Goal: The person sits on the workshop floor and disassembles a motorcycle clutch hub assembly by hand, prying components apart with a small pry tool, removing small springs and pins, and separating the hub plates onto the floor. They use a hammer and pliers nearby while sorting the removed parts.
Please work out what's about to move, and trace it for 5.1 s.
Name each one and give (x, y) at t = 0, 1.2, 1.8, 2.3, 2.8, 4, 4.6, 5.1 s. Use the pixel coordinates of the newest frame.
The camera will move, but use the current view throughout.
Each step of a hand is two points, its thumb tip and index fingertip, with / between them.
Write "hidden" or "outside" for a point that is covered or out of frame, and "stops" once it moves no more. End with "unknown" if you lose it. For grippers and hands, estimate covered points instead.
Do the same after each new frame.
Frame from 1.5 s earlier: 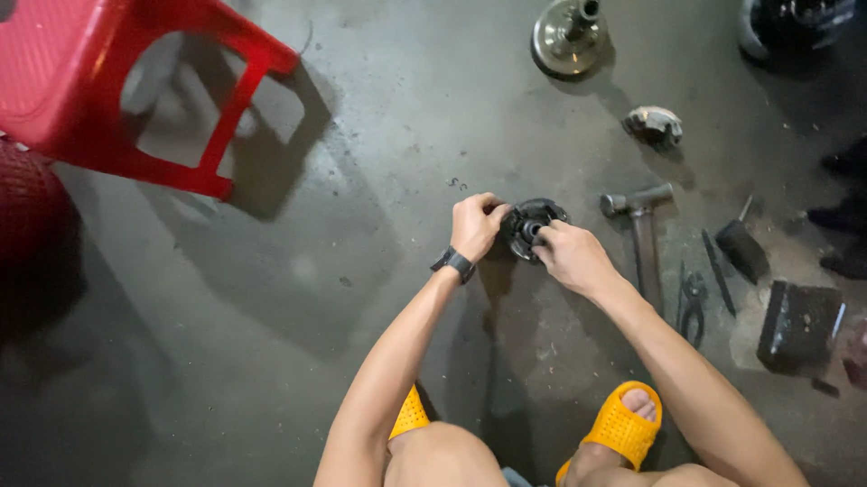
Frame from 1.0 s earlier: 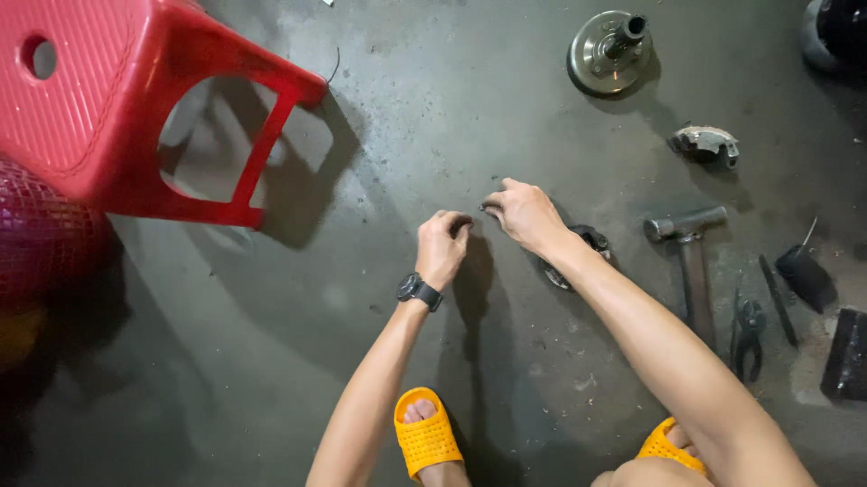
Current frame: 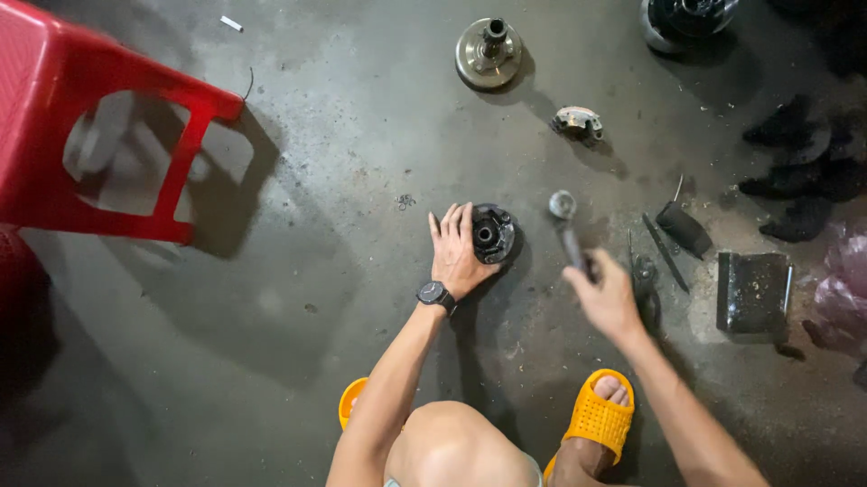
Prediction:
round clutch hub plate: (488, 234) (510, 258) stops
metal hammer: (569, 234) (607, 203) stops
dark curved clutch shoe: hidden (514, 190) (514, 190) (488, 222) (454, 220) (494, 231) (478, 233) (475, 234)
left hand: (504, 266)/(468, 204) (471, 265)/(450, 220) (458, 266)/(455, 253) (463, 238)/(476, 236) (455, 243)/(449, 224) (475, 245)/(483, 212) (473, 250)/(470, 236) (434, 225)/(439, 226)
right hand: (572, 273)/(582, 260) (600, 244)/(620, 212) (514, 241)/(524, 224) (499, 246)/(503, 229) (498, 243)/(498, 234) (492, 240)/(492, 223) (488, 239)/(479, 230) (506, 269)/(505, 267)

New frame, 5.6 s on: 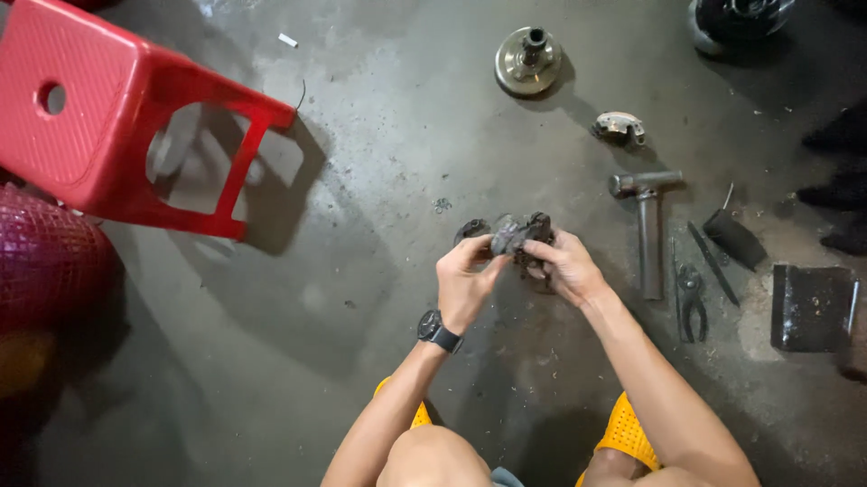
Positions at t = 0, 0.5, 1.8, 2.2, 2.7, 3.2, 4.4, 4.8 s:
dark curved clutch shoe: hidden hidden (496, 232) (478, 249) (492, 248) (497, 245) (466, 267) (468, 271)
thin metal pry tool: (676, 281) (676, 281) (676, 281) (676, 281) (676, 281) (700, 239) hidden (531, 277)
left hand: (503, 255)/(494, 236) (496, 238)/(489, 221) (498, 244)/(498, 229) (484, 254)/(484, 236) (488, 259)/(491, 240) (494, 255)/(497, 222) (478, 279)/(479, 260) (478, 281)/(481, 262)
right hand: (529, 243)/(524, 234) (538, 245)/(541, 239) (549, 229)/(544, 231) (550, 208)/(554, 196) (713, 249)/(718, 242) (680, 249)/(701, 248) (479, 293)/(508, 277) (478, 294)/(505, 280)

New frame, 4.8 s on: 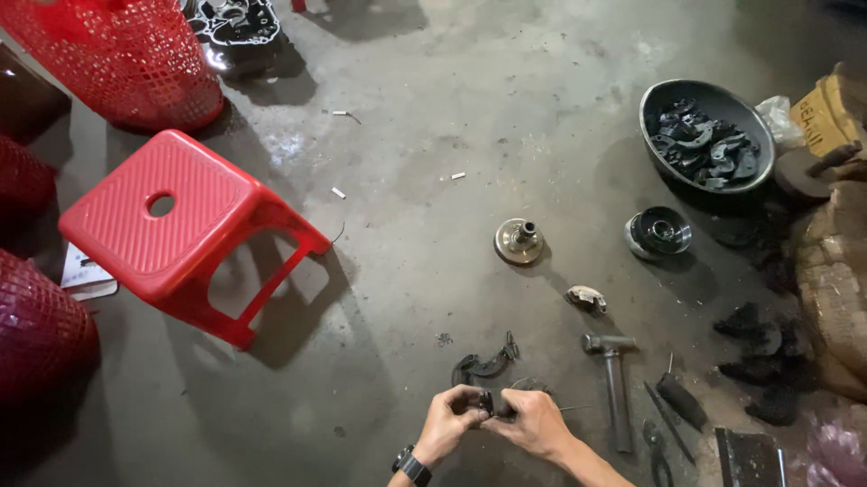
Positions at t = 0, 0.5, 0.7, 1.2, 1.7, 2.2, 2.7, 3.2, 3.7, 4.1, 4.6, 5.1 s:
dark curved clutch shoe: (478, 402) (445, 374) (439, 374) (427, 373) (427, 373) (427, 373) (427, 373) (427, 373) (427, 373) (427, 373) (427, 373) (405, 366)
dark curved clutch shoe: (465, 367) (465, 367) (465, 367) (465, 372) (481, 374) (496, 410) (507, 414) (509, 397) (499, 400) (507, 394) (480, 362) (442, 370)
thin metal pry tool: (535, 410) (563, 394) (588, 372) (599, 387) (560, 386) (563, 406) (554, 411) (556, 411) (562, 414) (536, 409) (562, 394) (556, 394)
left hand: (482, 414)/(484, 396) (449, 381)/(443, 366) (439, 380)/(432, 365) (473, 384)/(463, 378) (486, 386)/(492, 372) (498, 421)/(498, 404) (505, 425)/(510, 412) (503, 411)/(509, 401) (495, 391)/(500, 405) (493, 386)/(506, 400) (484, 369)/(475, 365) (408, 373)/(404, 367)
right hand: (487, 426)/(511, 413) (539, 396)/(552, 392) (573, 372)/(577, 368) (567, 377)/(569, 371) (521, 389)/(522, 381) (507, 428)/(537, 414) (515, 434)/(538, 424) (536, 415)/(536, 404) (520, 418)/(526, 412) (520, 413)/(523, 406) (549, 392)/(551, 392) (548, 395)/(548, 395)

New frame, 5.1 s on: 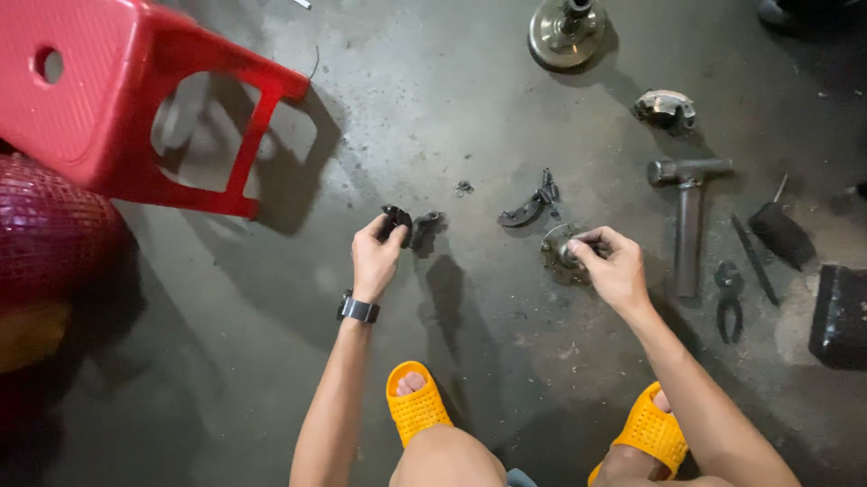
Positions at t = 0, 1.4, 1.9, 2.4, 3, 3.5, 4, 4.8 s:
dark curved clutch shoe: (396, 221) (425, 231) (425, 231) (425, 231) (425, 231) (403, 231) (341, 271) (679, 211)
dark curved clutch shoe: (427, 230) (427, 230) (427, 230) (427, 230) (427, 230) (400, 232) (336, 272) (687, 211)
dark curved clutch shoe: (523, 212) (485, 215) (495, 233) (518, 271) (438, 249) (416, 227) (366, 266) (641, 210)
thin metal pry tool: (583, 243) (589, 246) (582, 252) (579, 279) (604, 203) (619, 213) (633, 223) (633, 223)
left hand: (405, 225)/(402, 218) (487, 224)/(493, 199) (492, 241)/(504, 217) (517, 286)/(528, 260) (447, 248)/(441, 230) (413, 243)/(399, 229) (375, 263)/(356, 242) (527, 266)/(524, 252)
right hand: (574, 243)/(574, 242) (566, 251)/(565, 241) (540, 253)/(539, 239) (527, 311)/(549, 298) (591, 205)/(589, 198) (561, 209)/(562, 188) (419, 243)/(390, 227) (657, 224)/(646, 195)

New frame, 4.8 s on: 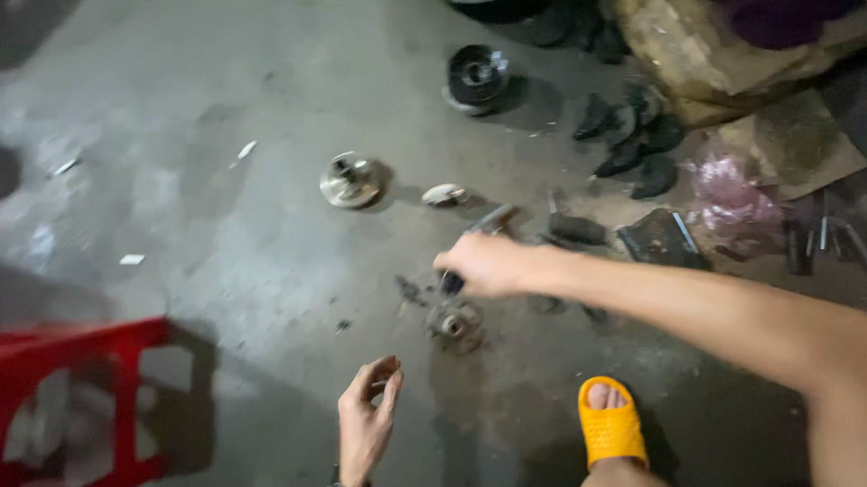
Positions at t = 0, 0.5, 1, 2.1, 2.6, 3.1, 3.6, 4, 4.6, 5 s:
round clutch hub plate: (455, 325) (455, 325) (455, 325) (455, 325) (455, 325) (381, 365) (377, 360) (371, 359) (370, 354) (364, 359)
dark curved clutch shoe: (451, 280) (608, 50) hidden hidden hidden hidden hidden hidden hidden hidden
dark curved clutch shoe: (451, 280) (607, 54) hidden hidden hidden hidden hidden hidden hidden hidden
dark curved clutch shoe: (451, 280) (606, 57) hidden hidden hidden hidden hidden hidden hidden hidden
pale curved clutch shoe: (444, 195) (444, 195) (444, 195) (438, 193) (425, 394) (462, 306) (474, 284) stops
left hand: (396, 374)/(391, 361) (367, 376)/(358, 372) (356, 428)/(350, 423) (337, 447)/(316, 420) (406, 428)/(404, 410) (361, 388)/(351, 375) (371, 382)/(366, 377) (369, 383)/(363, 366) stops
right hand: (464, 285)/(445, 269) (605, 74)/(604, 49) (571, 179)/(568, 169) (435, 209)/(431, 183) (418, 415)/(403, 398) (433, 344)/(427, 321) (401, 382)/(390, 373) (392, 385)/(384, 375) stops

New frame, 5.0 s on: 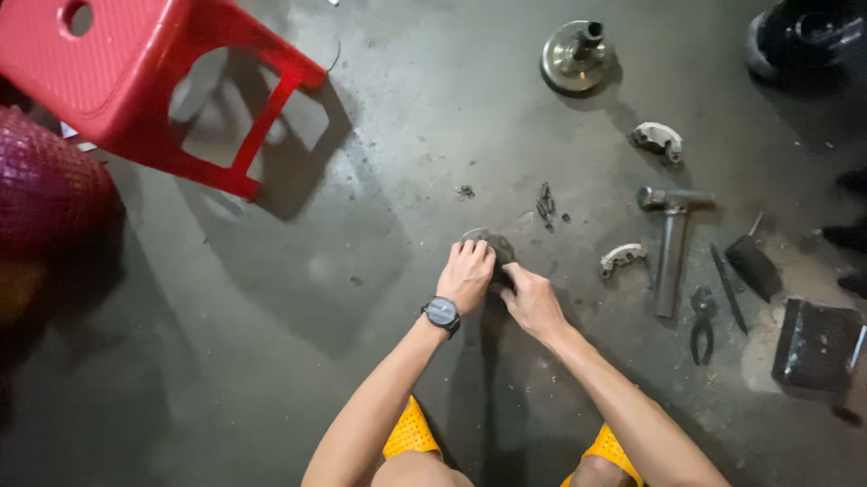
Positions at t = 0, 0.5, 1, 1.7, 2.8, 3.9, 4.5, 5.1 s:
pale curved clutch shoe: (622, 256) (622, 256) (622, 256) (594, 293) (514, 276) hidden (496, 301) hidden
pale curved clutch shoe: (658, 138) (658, 138) (658, 138) (658, 138) (658, 138) (568, 256) (540, 276) (518, 286)
left hand: (486, 270)/(487, 256) (496, 277)/(503, 255) (482, 275)/(485, 257) (487, 267)/(485, 262) (484, 265)/(483, 257) (523, 294)/(522, 275) (491, 278)/(486, 251) (487, 273)/(489, 259)
right hand: (507, 287)/(509, 273) (510, 298)/(506, 280) (565, 293)/(572, 266) (604, 300)/(594, 283) (510, 292)/(514, 258) (572, 260)/(577, 236) (527, 292)/(532, 263) (516, 303)/(514, 265)

